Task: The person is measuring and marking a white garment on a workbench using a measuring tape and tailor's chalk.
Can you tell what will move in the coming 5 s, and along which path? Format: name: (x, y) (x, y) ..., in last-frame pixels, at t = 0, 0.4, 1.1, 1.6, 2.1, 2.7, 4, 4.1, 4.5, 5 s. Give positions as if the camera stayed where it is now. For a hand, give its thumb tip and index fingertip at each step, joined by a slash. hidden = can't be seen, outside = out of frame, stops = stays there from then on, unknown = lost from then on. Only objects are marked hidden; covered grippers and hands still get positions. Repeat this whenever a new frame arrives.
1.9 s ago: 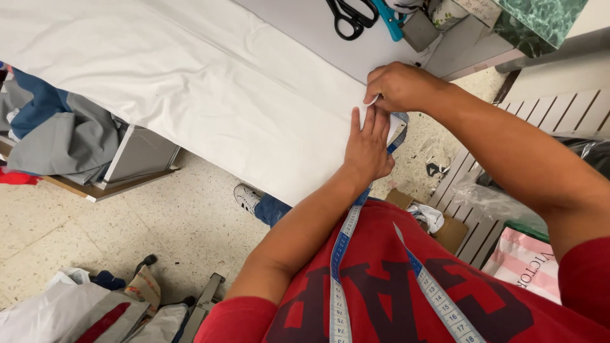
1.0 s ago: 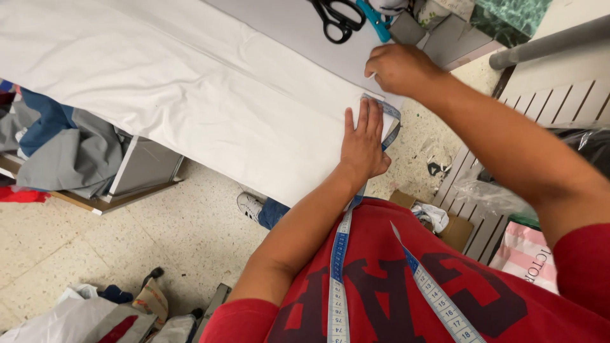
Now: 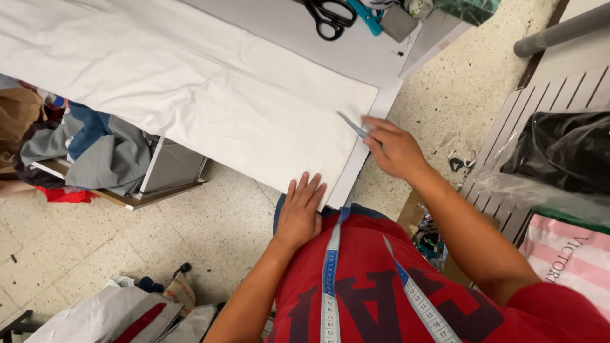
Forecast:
blue and white measuring tape: (338, 227) (342, 243) (334, 246) (335, 243) (341, 243) (337, 240) (335, 242) stops
left hand: (313, 211)/(326, 185) (331, 207)/(332, 178) (355, 174)/(347, 147) (357, 174)/(347, 144) (360, 163)/(350, 134) (362, 162)/(349, 132) (369, 170)/(354, 133) stops
right hand: (369, 137)/(370, 143) (366, 142)/(364, 154) (365, 152)/(364, 161) (364, 148)/(364, 159) (366, 138)/(375, 154) (366, 137)/(376, 153) (350, 122)/(341, 123) (351, 122)/(344, 124) (350, 124)/(341, 127) (357, 112)/(349, 114)

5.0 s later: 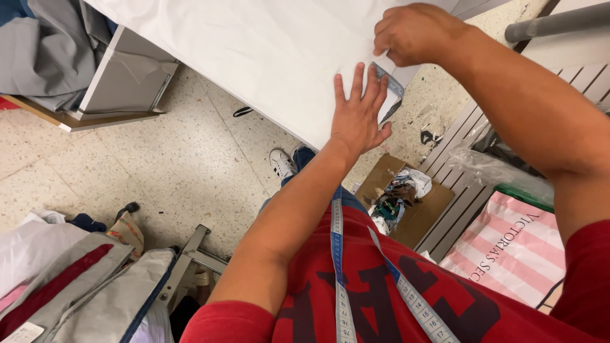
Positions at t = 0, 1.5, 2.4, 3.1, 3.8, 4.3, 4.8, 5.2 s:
blue and white measuring tape: (336, 200) (341, 217) (318, 231) (318, 233) (316, 245) (337, 237) (349, 237) (351, 232)
white tailor's chalk: hidden hidden (390, 177) (393, 182) (387, 149) (371, 140) (356, 133) (345, 127)
left hand: (392, 123)/(385, 76) (329, 163)/(338, 147) (346, 158)/(349, 142) (345, 168)/(351, 145) (349, 170)/(355, 146) (347, 161)/(363, 145) (346, 163)/(364, 145) (350, 153)/(362, 141)
right hand: (390, 52)/(378, 53) (388, 77)/(393, 87) (366, 153)/(366, 163) (368, 159)/(365, 168) (387, 157)/(375, 139) (347, 132)/(338, 135) (349, 127)/(342, 135) (364, 117)/(340, 128)

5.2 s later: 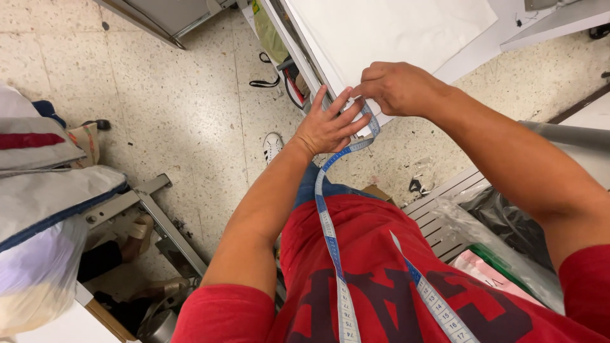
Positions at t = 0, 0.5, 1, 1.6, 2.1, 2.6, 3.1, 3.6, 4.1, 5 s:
blue and white measuring tape: (320, 200) (320, 199) (319, 199) (315, 192) (326, 188) (318, 155) (183, 88) (144, 92) stops
white tailor's chalk: (357, 96) hidden hidden hidden hidden hidden hidden hidden hidden (333, 96)
silver metal ruler: hidden hidden hidden hidden hidden hidden outside outside (385, 30) (390, 45)
left hand: (349, 131)/(368, 117) (351, 130)/(369, 116) (350, 132)/(369, 116) (340, 127)/(369, 110) (336, 131)/(363, 93) (287, 77)/(293, 32) (191, 48)/(206, 44) outside (367, 24)/(407, 2) (398, 39)/(435, 11)
right hand: (380, 95)/(353, 94) (379, 96)/(354, 94) (386, 89)/(362, 90) (363, 132)/(364, 136) (398, 167)/(398, 182) (429, 127)/(427, 134) outside unknown

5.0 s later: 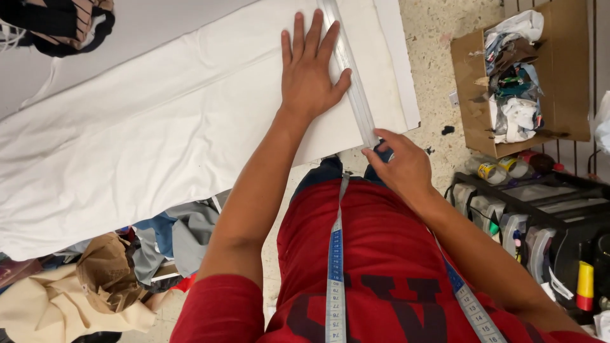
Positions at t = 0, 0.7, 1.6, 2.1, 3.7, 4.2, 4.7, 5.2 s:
white tailor's chalk: (382, 144) hidden (383, 171) (385, 169) hidden (397, 109) (411, 105) (425, 102)
silver metal ruler: (349, 71) (351, 72) (356, 89) (356, 88) (360, 83) (361, 82) (357, 77) (352, 76)
left hand: (350, 69)/(334, 24) (351, 77)/(335, 19) (361, 92)/(334, 28) (366, 97)/(335, 26) (360, 103)/(335, 28) (363, 105)/(335, 28) (360, 105)/(333, 19) (348, 84)/(335, 32)
right hand: (367, 152)/(376, 131) (363, 150)/(376, 131) (370, 146)/(392, 149) (374, 143)/(392, 147) unknown

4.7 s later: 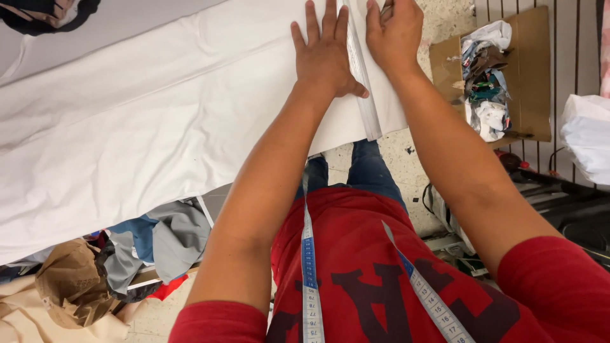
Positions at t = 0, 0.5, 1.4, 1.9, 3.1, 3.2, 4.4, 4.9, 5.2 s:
white tailor's chalk: (416, 97) (430, 94) (383, 172) (383, 173) (418, 95) (407, 59) hidden (387, 105) (412, 156)
silver metal ruler: (359, 69) (355, 66) (354, 61) (355, 59) (361, 64) (359, 62) (356, 57) (362, 63) (363, 61)
left hand: (366, 95)/(341, 6) (353, 75)/(341, 20) (359, 82)/(342, 28) (363, 79)/(340, 15) (368, 97)/(341, 8) (368, 97)/(341, 8) (360, 95)/(345, 4) (367, 94)/(345, 4) (368, 96)/(345, 2)
right hand: (373, 1)/(383, 11) (441, 86)/(440, 83) (373, 134)/(371, 147) (373, 135)/(369, 147) (408, 102)/(409, 85) (399, 67)/(404, 46) outside (390, 109)/(384, 95) (411, 159)/(408, 147)

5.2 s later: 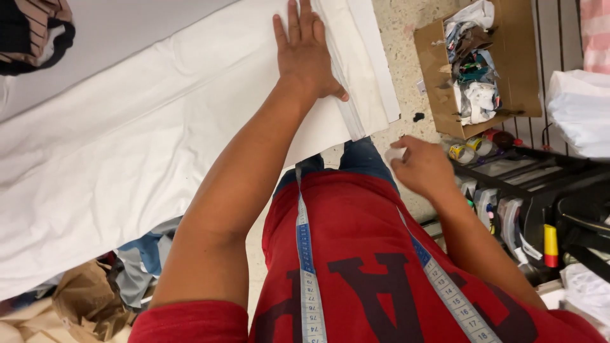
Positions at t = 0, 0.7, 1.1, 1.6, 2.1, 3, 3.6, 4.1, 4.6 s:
white tailor's chalk: (396, 155) (373, 148) hidden hidden hidden hidden hidden (355, 45) (331, 4)
white trousers: (167, 129) (167, 129) (167, 129) (160, 141) (164, 133) (161, 136) stops
left hand: (346, 102)/(313, 14) (348, 115)/(315, 30) (350, 118)/(318, 23) (337, 101)/(309, 38) (351, 104)/(314, 29) (352, 97)/(312, 27) (345, 105)/(311, 12) stops
right hand: (394, 159)/(391, 147) (376, 151)/(369, 135) (394, 104)/(406, 109) (345, 105)/(338, 87) (349, 72)/(338, 60) (336, 83)/(323, 64) (338, 71)/(330, 40) (356, 55)/(342, 24) (332, 7)/outside

